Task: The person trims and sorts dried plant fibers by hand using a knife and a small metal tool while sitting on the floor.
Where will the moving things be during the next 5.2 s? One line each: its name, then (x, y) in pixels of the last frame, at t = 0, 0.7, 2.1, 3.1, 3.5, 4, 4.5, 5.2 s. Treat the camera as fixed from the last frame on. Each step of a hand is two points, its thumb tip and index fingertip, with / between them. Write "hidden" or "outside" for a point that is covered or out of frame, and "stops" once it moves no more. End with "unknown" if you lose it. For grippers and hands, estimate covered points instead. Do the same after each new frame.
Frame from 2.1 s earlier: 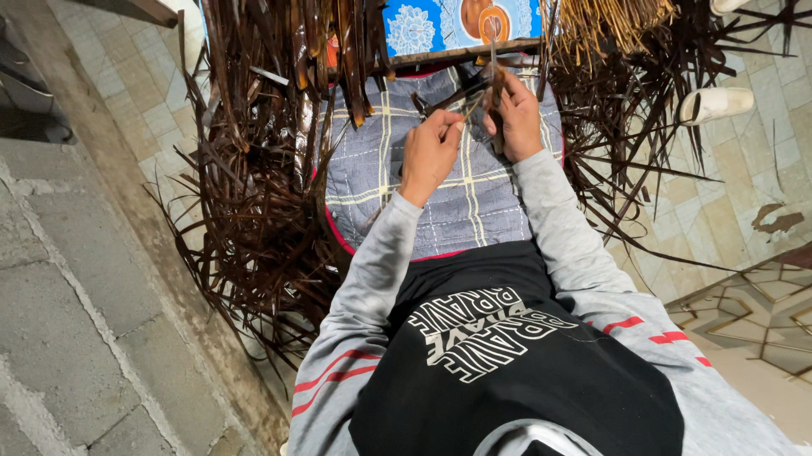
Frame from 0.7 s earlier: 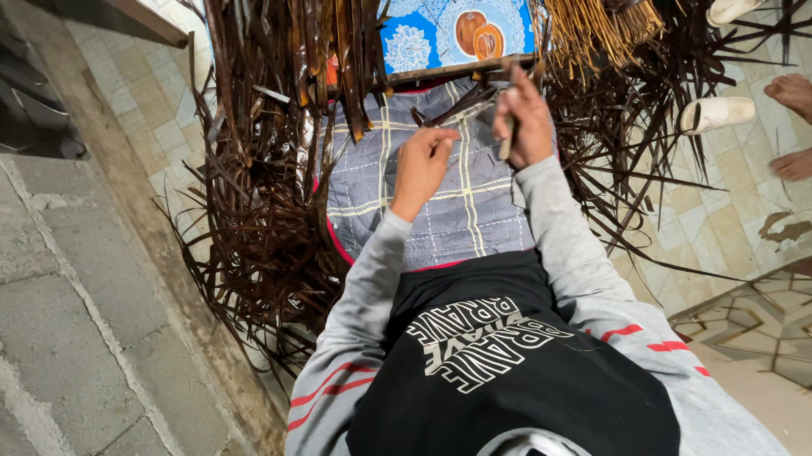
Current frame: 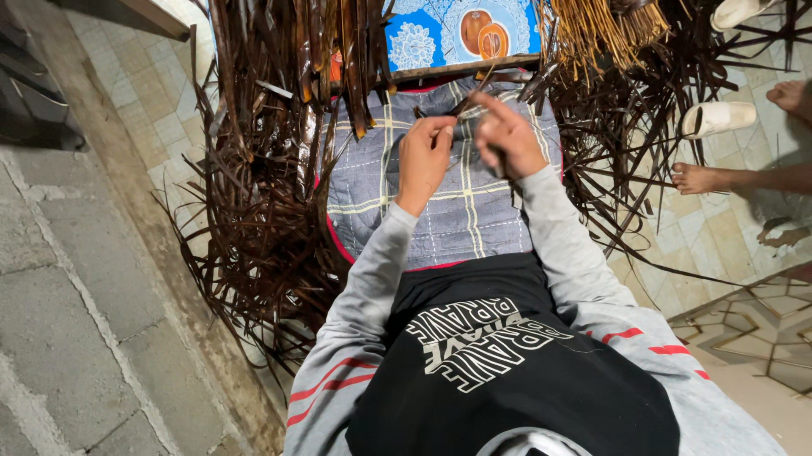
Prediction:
knife with pale handle: (497, 142) (484, 146) (474, 143) (519, 131) (479, 170) (537, 151) (550, 142) (481, 172)
thin tan palm midrib: (462, 114) (465, 122) (465, 141) (483, 144) (467, 153) (471, 135) (481, 136) (471, 155)
left hand: (450, 130)/(456, 122) (463, 131)/(466, 122) (464, 138)/(466, 135) (463, 160)/(468, 154) (460, 160)/(464, 153) (451, 161)/(455, 154) (455, 162)/(461, 154) (465, 161)/(466, 152)
right hand: (483, 127)/(477, 90) (478, 139)/(472, 108) (475, 154)/(466, 121) (517, 115)/(504, 103) (478, 158)/(471, 136) (525, 122)/(519, 108) (539, 119)/(529, 93) (488, 174)/(477, 140)

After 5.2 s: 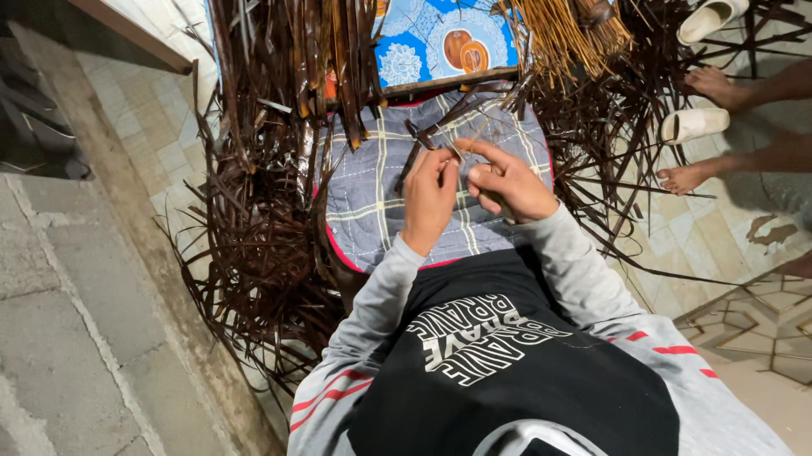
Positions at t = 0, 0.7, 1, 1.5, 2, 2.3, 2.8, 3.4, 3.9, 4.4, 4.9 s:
knife with pale handle: (469, 171) (504, 166) (526, 150) (520, 171) (596, 51) (538, 84) (463, 180) (460, 185) (456, 189) (433, 139) (438, 145)
long dark brown palm leaf: hidden hidden hidden hidden hidden (371, 64) (356, 75) (361, 89) (369, 120) (425, 99) (438, 107)
reddish-brown palm leaf with pale tip: hidden hidden hidden hidden hidden hidden hidden (368, 82) (390, 140) (372, 131) (372, 131)
left hand: (454, 162)/(454, 154) (453, 169)/(457, 164) (433, 161)/(439, 156) (418, 119)/(411, 91) (366, 126)/(351, 94) (385, 119)/(367, 104) (389, 122)/(364, 101) (373, 115)/(366, 110) (378, 126)/(380, 133) (429, 143)/(434, 141) (431, 147)/(428, 134)
right hand: (475, 171)/(463, 142) (495, 149)/(479, 125) (506, 139)/(509, 123) (505, 159)/(503, 162) (582, 73)/(585, 75) (518, 97)/(524, 99) (454, 171)/(448, 153) (448, 172)/(445, 153) (444, 175)/(431, 171) (438, 138)/(428, 117) (439, 153)/(431, 128)

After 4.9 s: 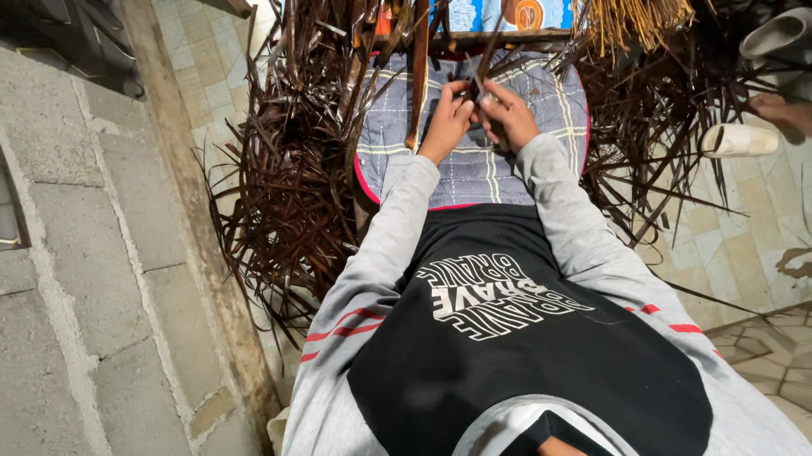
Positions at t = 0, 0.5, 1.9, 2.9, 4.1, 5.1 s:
knife with pale handle: (481, 94) (473, 97) (478, 101) (505, 82) (521, 77) (522, 79)
long dark brown palm leaf: (487, 57) (495, 55) (503, 63) (511, 67) (508, 75) (505, 79)
left hand: (473, 100)/(471, 87) (469, 99)/(476, 96) (480, 101)/(479, 101) (491, 96)/(486, 93) (501, 91)/(497, 90) (502, 93)/(500, 98)
right hand: (481, 101)/(476, 78) (473, 107)/(468, 82) (477, 108)/(473, 91) (501, 89)/(503, 93) (514, 83)/(509, 76) (519, 83)/(516, 76)

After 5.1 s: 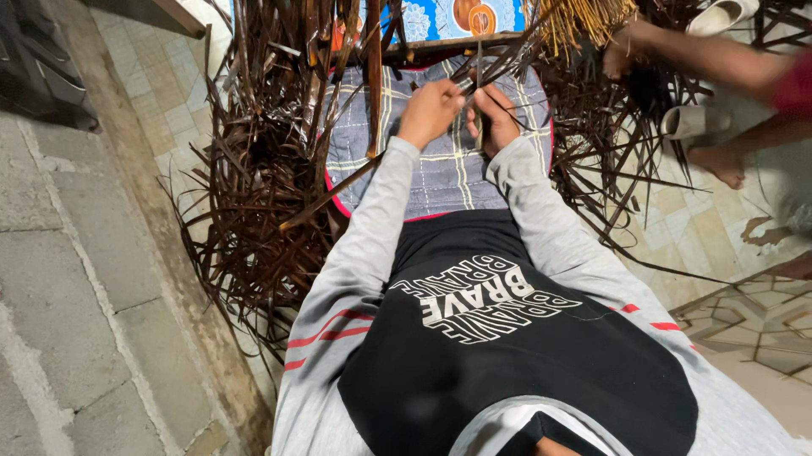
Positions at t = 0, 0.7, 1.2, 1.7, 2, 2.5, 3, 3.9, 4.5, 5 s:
knife with pale handle: (478, 85) (491, 93) (475, 85) (472, 81) (506, 83) (485, 62) (502, 57) (500, 85) (500, 88) (514, 87)
long dark brown palm leaf: (462, 86) (444, 100) (455, 84) (410, 139) (425, 154) (412, 125) (424, 117) (412, 83) (423, 97) (438, 100)
left hand: (461, 100)/(459, 105) (443, 105)/(441, 105) (457, 94)/(456, 98) (463, 96)/(459, 103) (472, 121)/(476, 121) (519, 121)/(505, 49) (519, 101)/(522, 94) (452, 91)/(451, 56) (452, 104)/(451, 80) (439, 105)/(438, 106)
right hand: (476, 90)/(472, 83) (490, 82)/(484, 70) (473, 90)/(479, 63) (470, 91)/(477, 65) (501, 71)/(499, 87) (492, 75)/(492, 63) (492, 73)/(519, 41) (494, 76)/(480, 70) (482, 78)/(481, 88) (497, 76)/(493, 85)

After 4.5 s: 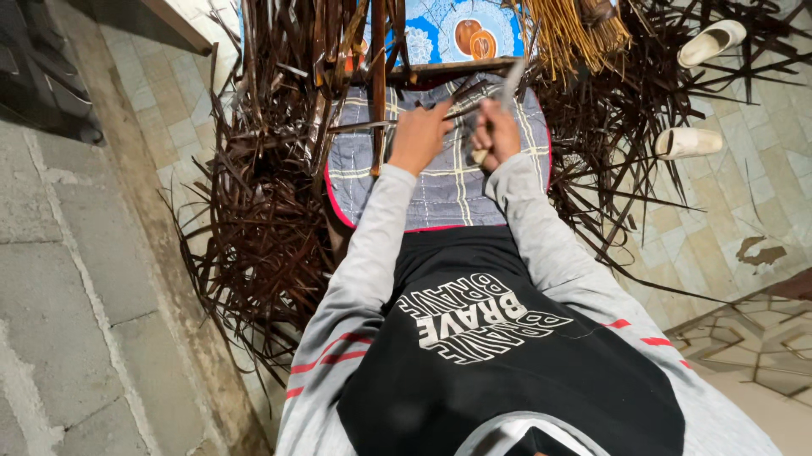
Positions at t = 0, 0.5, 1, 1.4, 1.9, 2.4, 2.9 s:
knife with pale handle: (499, 109) (513, 109) (485, 111) (499, 110) (489, 130) (457, 146) (477, 129)
long dark brown palm leaf: (425, 117) (440, 120) (444, 116) (433, 130) (429, 148) (466, 95) (489, 103)
left hand: (453, 124)/(452, 101) (440, 124)/(439, 125) (438, 126)/(436, 130) (419, 142)/(416, 145) (413, 162)/(409, 162) (434, 140)/(434, 114) (430, 148)/(433, 148)
right hand: (482, 99)/(481, 108) (496, 97)/(492, 106) (473, 104)/(477, 106) (484, 101)/(485, 101) (469, 131)/(468, 121) (466, 119)/(442, 120) (482, 115)/(468, 111)

